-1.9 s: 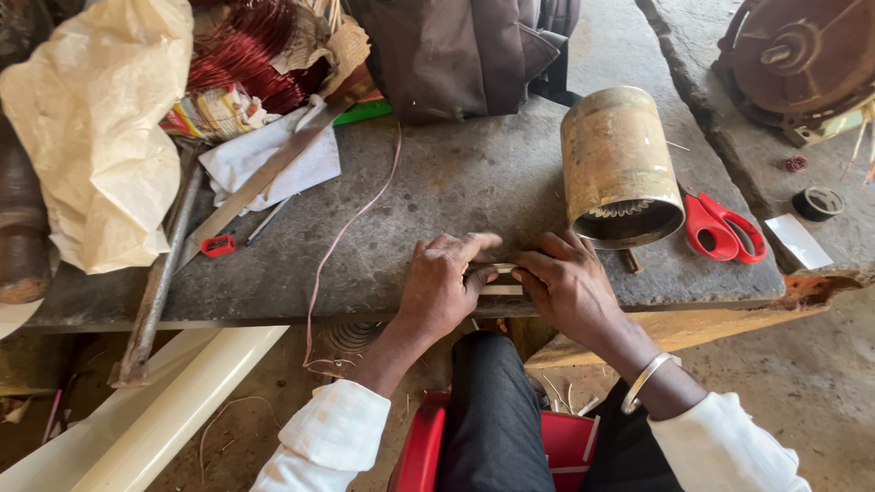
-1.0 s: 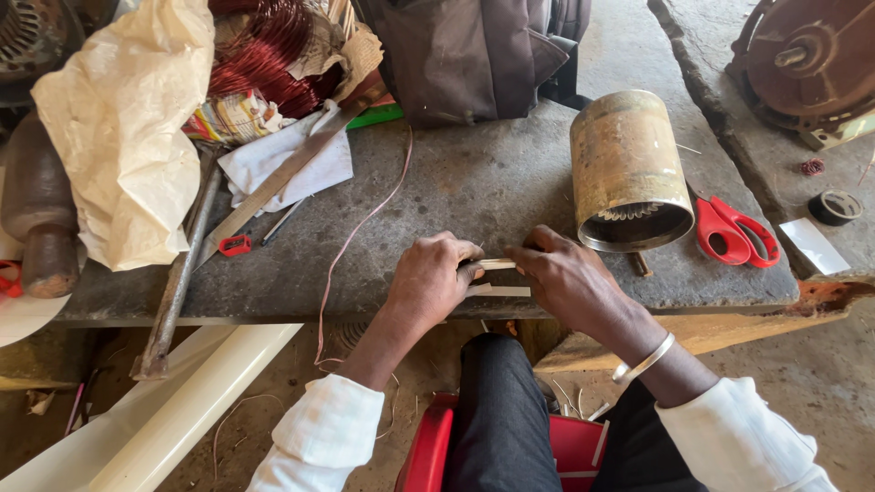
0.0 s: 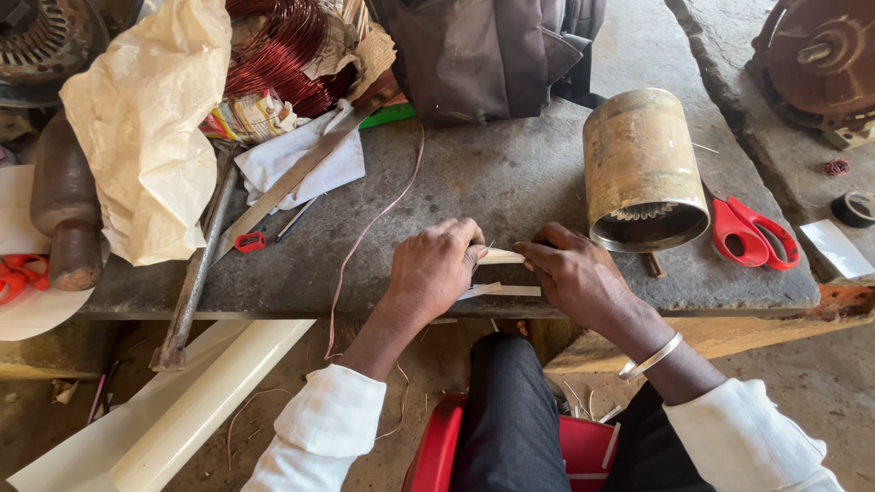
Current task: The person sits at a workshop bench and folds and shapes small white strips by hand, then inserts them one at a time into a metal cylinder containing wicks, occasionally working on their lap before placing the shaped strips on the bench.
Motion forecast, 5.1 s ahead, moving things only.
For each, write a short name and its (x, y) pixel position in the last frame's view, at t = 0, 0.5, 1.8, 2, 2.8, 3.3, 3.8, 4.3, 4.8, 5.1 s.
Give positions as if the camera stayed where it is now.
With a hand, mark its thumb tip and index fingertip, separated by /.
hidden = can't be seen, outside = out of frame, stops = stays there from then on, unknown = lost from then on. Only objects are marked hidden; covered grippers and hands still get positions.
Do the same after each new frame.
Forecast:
bundle of white strips: (500, 256) (499, 255) (499, 256) (500, 256) (503, 246) (561, 259) (554, 258) (490, 228) (313, 231) (290, 237)
single white strip: (503, 290) (503, 290) (503, 290) (503, 290) (505, 286) (524, 288) (526, 309) hidden hidden hidden
left hand: (487, 249)/(474, 246) (484, 264)/(482, 230) (469, 253)/(467, 247) (433, 218)/(441, 222) (475, 320)/(476, 296) (503, 313)/(511, 293) (505, 320)/(511, 298) (472, 240)/(494, 230) (323, 236)/(341, 237) (310, 246)/(331, 248)
right hand: (529, 267)/(514, 245) (526, 266)/(515, 241) (524, 267)/(513, 245) (524, 267)/(514, 246) (527, 255)/(523, 240) (587, 274)/(584, 257) (579, 281)/(577, 267) (511, 253)/(514, 236) (429, 396)/(427, 300) (425, 398)/(408, 335)

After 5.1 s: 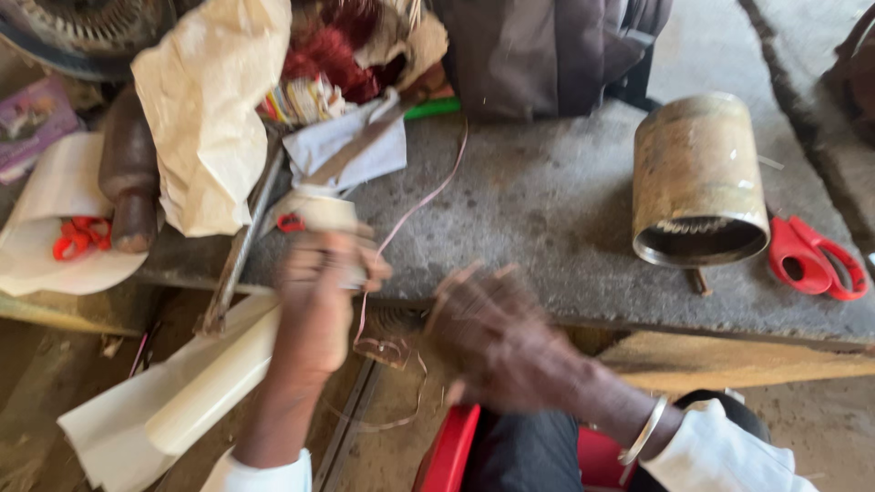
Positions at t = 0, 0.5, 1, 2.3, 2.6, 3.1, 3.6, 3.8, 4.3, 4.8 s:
bundle of white strips: (328, 221) (400, 129) (659, 72) (625, 85) (625, 80) (621, 83) (554, 154) (545, 204) (567, 242) (573, 253)
tan metal cylinder: (697, 180) (697, 180) (682, 189) (677, 190) (671, 192) (664, 189) (686, 179) stops
red-handled scissors: (807, 254) (807, 254) (807, 254) (807, 254) (807, 254) (724, 260) (753, 252) stops
short rusty metal rod: (700, 282) (700, 282) (720, 294) (670, 294) (670, 294) hidden hidden hidden hidden hidden
left hand: (346, 232)/(366, 236) (412, 126)/(429, 129) (659, 76)/(657, 89) (630, 97)/(630, 108) (630, 95)/(629, 103) (625, 92)/(628, 104) (559, 169)/(579, 186) (553, 221)/(560, 220) (562, 265)/(552, 236) (555, 265)/(547, 259)
right hand: (445, 394)/(433, 329) (752, 306)/(782, 283) (681, 283)/(702, 280) (797, 310)/(779, 260) (802, 385)/(840, 303) (655, 287)/(724, 207) (721, 305)/(809, 226) (593, 255)/(624, 190) (573, 247)/(571, 211) (584, 256)/(587, 235)

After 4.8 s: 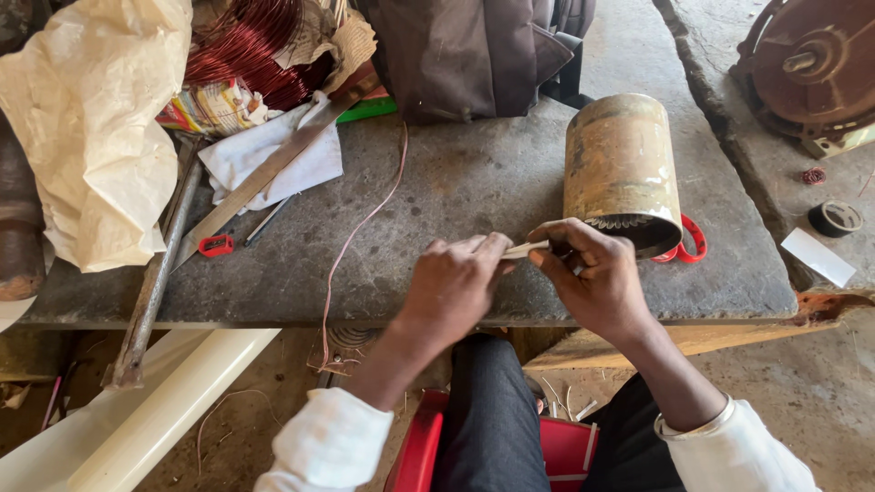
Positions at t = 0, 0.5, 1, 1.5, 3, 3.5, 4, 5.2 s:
bundle of white strips: (522, 250) (476, 264) (483, 262) (490, 272) (462, 208) stops
left hand: (506, 263)/(497, 257) (466, 280)/(462, 241) (463, 278)/(456, 230) (465, 279)/(463, 260) (452, 211)/(452, 198) (456, 224)/(462, 195) (428, 216)/(437, 188) (460, 262)/(429, 197)
right hand: (533, 254)/(534, 233) (502, 272)/(499, 253) (509, 274)/(503, 238) (511, 284)/(517, 257) (481, 208)/(477, 202) (501, 223)/(488, 203) (470, 330)/(480, 258) (456, 292)/(468, 217)

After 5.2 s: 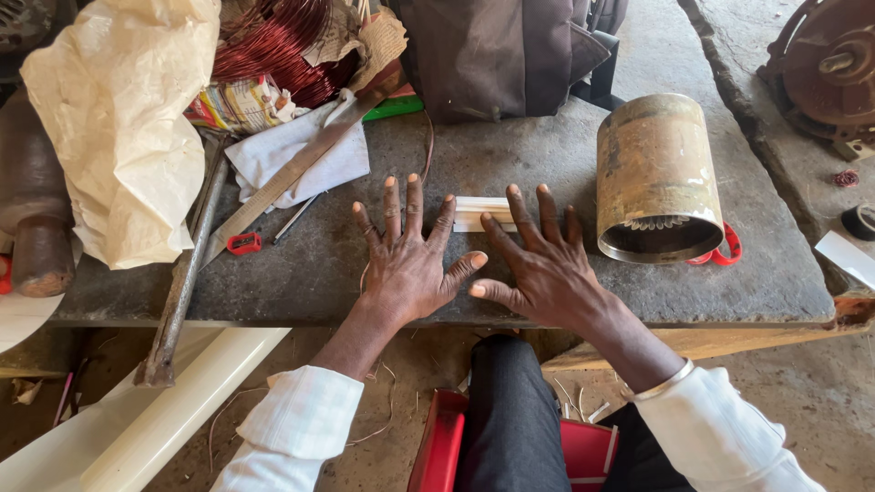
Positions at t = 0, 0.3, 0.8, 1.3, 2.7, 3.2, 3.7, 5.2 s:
left hand: (482, 262)/(449, 197) (477, 274)/(445, 218) (480, 283)/(447, 224) (485, 272)/(439, 200) (515, 408)/(499, 359) (491, 430)/(479, 383) (448, 425)/(443, 379) (519, 429)/(535, 405)
right hand: (479, 292)/(489, 217) (478, 293)/(493, 212) (488, 323)/(520, 229) (481, 311)/(519, 214) (703, 389)/(716, 376) unknown

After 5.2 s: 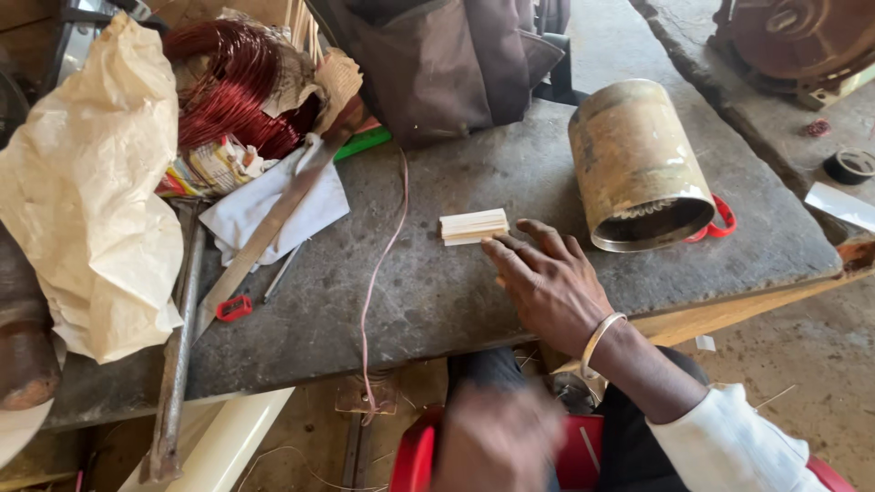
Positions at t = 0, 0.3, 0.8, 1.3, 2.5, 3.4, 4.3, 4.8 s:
single white strip: (470, 241) (470, 241) (470, 241) (470, 241) (518, 350) (545, 443) (539, 441) (535, 439)
left hand: (555, 442)/(566, 413) (572, 477)/(577, 460) (537, 463)/(540, 442) (528, 454)/(532, 436) (470, 414)/(458, 389) (539, 447)/(530, 445) (539, 445)/(531, 443) (531, 438)/(521, 435)
right hand: (505, 285)/(488, 240) (503, 300)/(499, 243) (509, 339)/(508, 260) (481, 287)/(486, 213) (558, 360)/(552, 344) (468, 319)/(481, 236) (480, 329)/(495, 251) (477, 324)/(493, 257)

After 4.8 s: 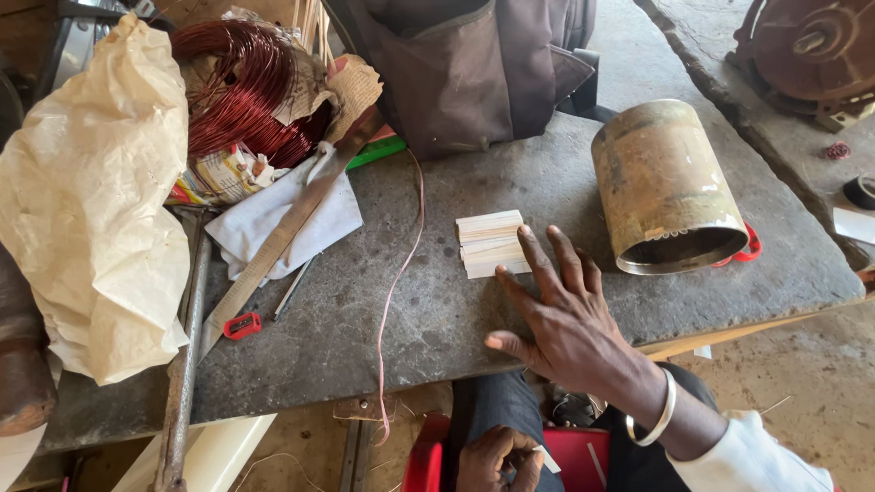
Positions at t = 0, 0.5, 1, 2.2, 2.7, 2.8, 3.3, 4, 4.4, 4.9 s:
single white strip: (545, 458) (545, 453) (541, 456) (622, 430) (629, 425) (632, 429) (627, 419) (603, 389) (607, 377) (623, 387)
left hand: (539, 454)/(529, 451) (536, 451)/(529, 446) (535, 449)/(528, 445) (635, 442)/(624, 423) (634, 414)/(620, 415) (642, 417)/(628, 418) (653, 431)/(634, 413) (625, 393)/(616, 392) (615, 378)/(609, 381) (620, 394)/(620, 372)
right hand: (491, 342)/(505, 271) (482, 313)/(499, 247) (472, 294)/(491, 216) (631, 429)/(621, 449) (623, 445)/(624, 414) (623, 446)/(623, 420) (635, 449)/(642, 416) (621, 415)/(631, 398) (619, 412)/(654, 410) (650, 408)/(636, 393)

